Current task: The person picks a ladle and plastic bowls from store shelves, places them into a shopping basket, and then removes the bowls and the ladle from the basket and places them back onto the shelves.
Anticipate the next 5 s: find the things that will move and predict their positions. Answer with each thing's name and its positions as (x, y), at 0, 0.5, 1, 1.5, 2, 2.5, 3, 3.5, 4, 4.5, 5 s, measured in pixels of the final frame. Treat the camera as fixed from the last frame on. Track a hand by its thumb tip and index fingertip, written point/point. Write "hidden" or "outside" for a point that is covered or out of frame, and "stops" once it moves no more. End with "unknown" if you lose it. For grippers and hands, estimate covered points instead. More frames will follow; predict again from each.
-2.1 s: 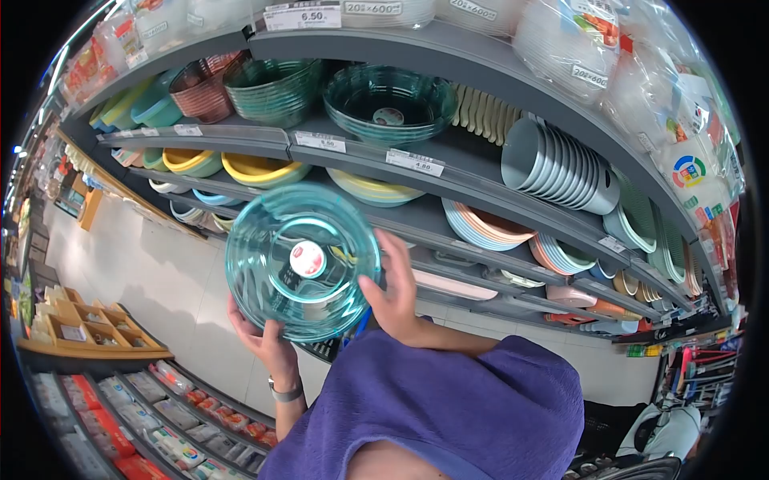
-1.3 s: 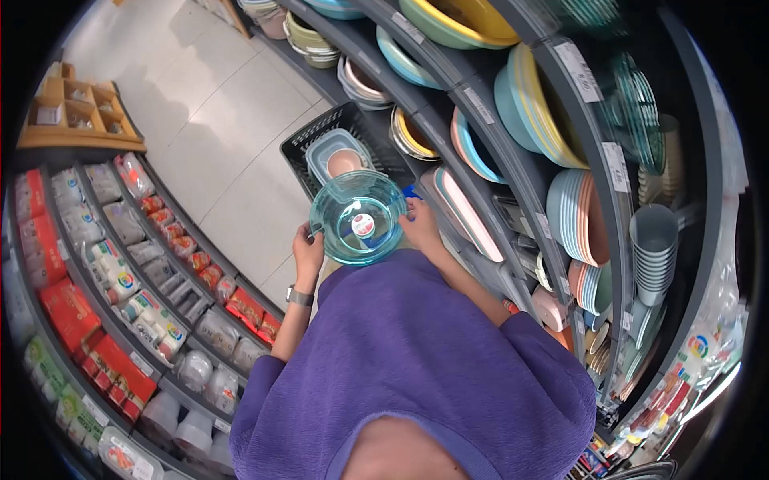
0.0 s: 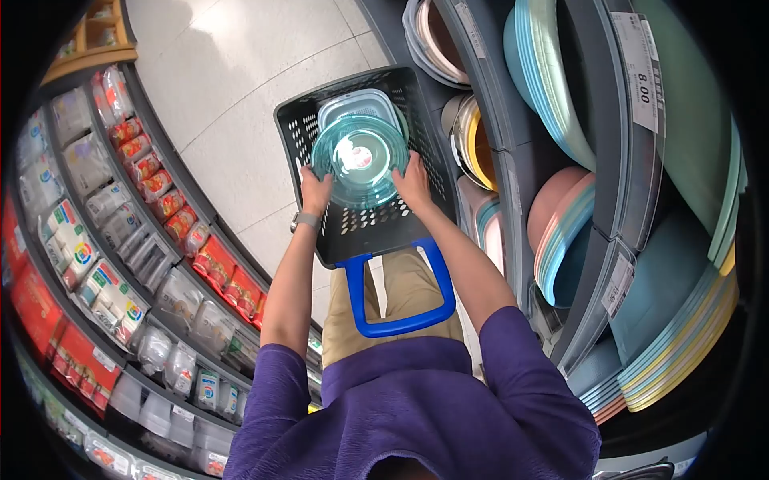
clear teal plastic bowl: (359, 161) (320, 75) stops
clear green plastic bowl: hidden hidden hidden hidden hidden hidden hidden hidden hidden (216, 342) (249, 109)
left hand: (328, 177)/(310, 166) (331, 185)/(305, 176) (367, 282)/(362, 272) (398, 352)/(390, 325) unknown
right hand: (396, 171)/(410, 153) (394, 163)/(420, 152) (425, 262)/(426, 263) (547, 439)/(539, 431) unknown

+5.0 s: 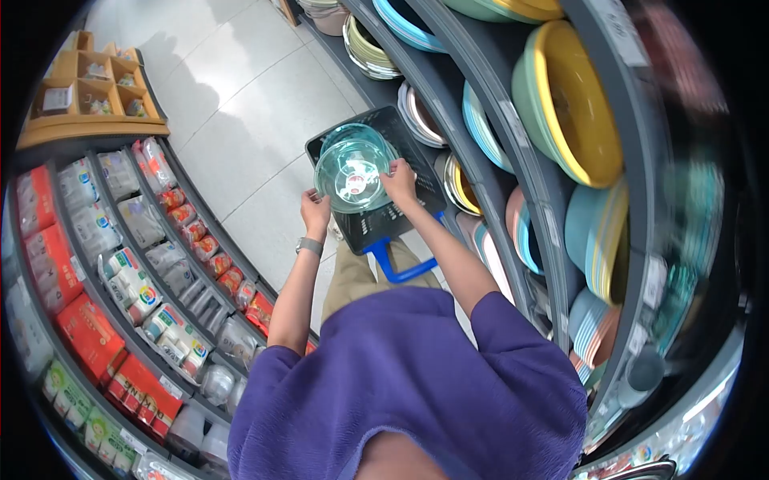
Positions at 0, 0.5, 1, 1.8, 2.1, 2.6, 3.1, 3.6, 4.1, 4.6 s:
clear green plastic bowl: (356, 175) (355, 139) (357, 153) stops
left hand: (327, 196)/(315, 191) (334, 171)/(324, 171) (363, 211)/(358, 209) (392, 226)/(387, 219) (393, 241)/(388, 233) (390, 191)/(388, 185) unknown
right hand: (380, 174)/(391, 166) (373, 151)/(381, 147) (390, 196)/(394, 199) (436, 221)/(436, 219) (430, 230)/(443, 229) (471, 186)/(474, 187) unknown

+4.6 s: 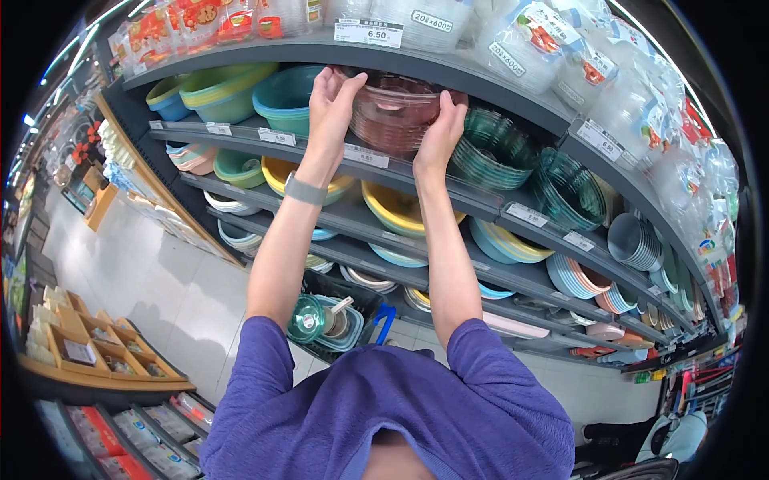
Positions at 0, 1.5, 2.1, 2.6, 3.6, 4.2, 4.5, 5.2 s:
clear pink plastic bowl: (395, 98) (324, 329) (292, 314) stops
black shopping basket with blue handle: (329, 318) (329, 318) (329, 318) (329, 318) (333, 309) (322, 307) (310, 305) (268, 303)
left hand: (363, 77)/(349, 65) (321, 358)/(311, 358) (294, 338)/(290, 340) (303, 342)/(304, 349) (379, 352)/(371, 349) (363, 339)/(356, 339) (349, 333)/(344, 334) (306, 328)/(302, 330)
right hand: (445, 96)/(454, 83) (338, 314)/(337, 304) (307, 303)/(307, 296) (317, 311)/(318, 306) (380, 320)/(384, 304) (360, 315)/(362, 299) (346, 314)/(343, 295) (305, 308)/(311, 286)

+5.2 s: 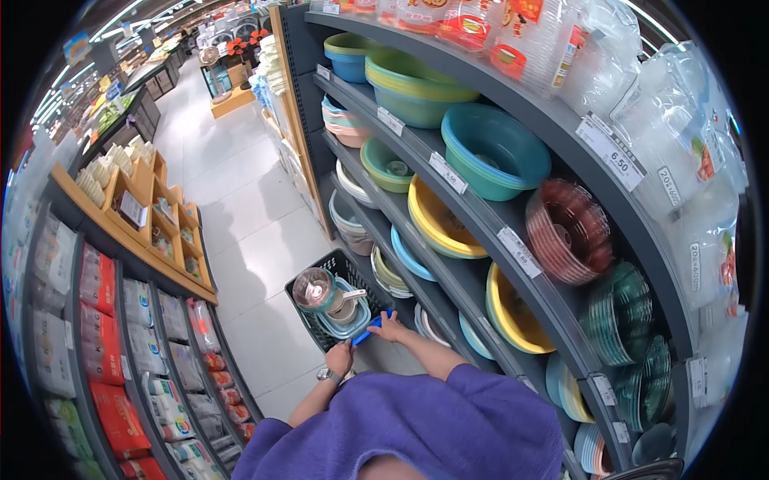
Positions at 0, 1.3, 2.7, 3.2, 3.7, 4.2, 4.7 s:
black shopping basket with blue handle: (336, 301) (322, 254) (318, 167) stops
left hand: (356, 347)/(350, 345) (323, 301)/(321, 296) (394, 149)/(401, 143) (441, 110)/(444, 107) (452, 115)/(452, 110) (447, 91)/(443, 94) (450, 106)/(456, 91)
right hand: (367, 329)/(384, 312) (335, 287)/(355, 276) (455, 197)/(454, 197) (489, 162)/(523, 174) (498, 156)/(526, 170) (504, 155)/(533, 161) (500, 165)/(530, 172)

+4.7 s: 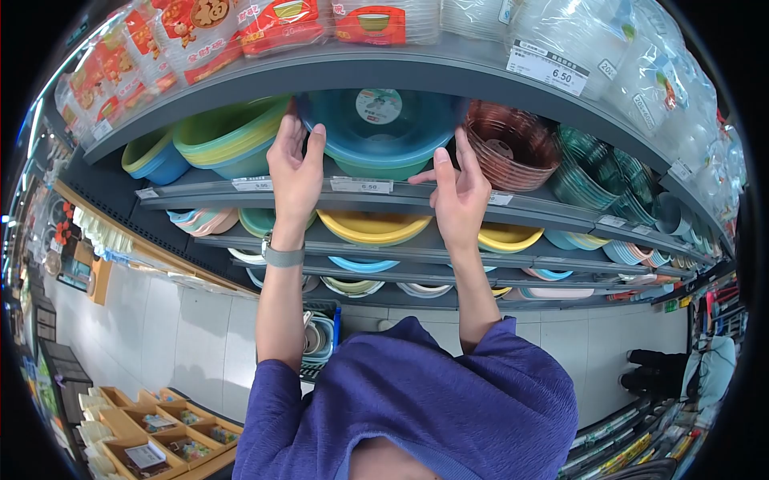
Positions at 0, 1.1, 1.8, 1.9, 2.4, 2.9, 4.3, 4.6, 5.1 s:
translucent blue plastic basin: (379, 122) (382, 178) (255, 295) (248, 311) (311, 376) (323, 366) (309, 355) (309, 357) (305, 353)
left hand: (323, 126)/(310, 102) (286, 232)/(255, 184) (240, 366)/(211, 347) (242, 374)/(215, 361) (290, 416)/(286, 411) (299, 408)/(295, 401) (298, 382)/(288, 386) (303, 387)/(299, 390) (305, 379)/(301, 384)
right hand: (439, 153)/(459, 130) (473, 285)/(497, 203) (326, 337)/(319, 304) (303, 330)/(303, 297) (302, 374)/(309, 352) (308, 371)/(317, 354) (312, 338)/(314, 331) (311, 342)/(313, 336) (309, 332)/(313, 327)

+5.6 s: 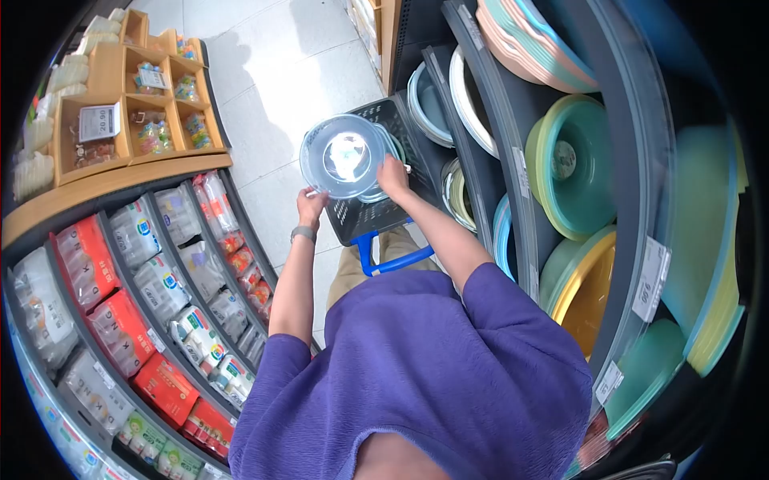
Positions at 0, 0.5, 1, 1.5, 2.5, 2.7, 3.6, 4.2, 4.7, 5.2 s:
translucent blue plastic basin: (345, 157) (336, 144) (334, 144) (334, 143) (474, 314) (536, 405) (648, 408) (653, 384) stops
left hand: (326, 191)/(315, 189) (321, 173)/(316, 176) (312, 168)/(315, 178) (313, 164)/(310, 164) (373, 385)/(371, 326) outside/(459, 460) (634, 479)/(680, 439) (642, 451)/(673, 419) (607, 454)/(623, 452) (412, 328)/(409, 321)
right hand: (378, 164)/(385, 163) (360, 144)/(369, 140) (359, 148)/(370, 148) (360, 136)/(364, 127) (441, 438)/(510, 433) outside/(537, 477) outside/(623, 479) (617, 469)/(629, 460) (581, 465)/(600, 470) (472, 357)/(474, 354)

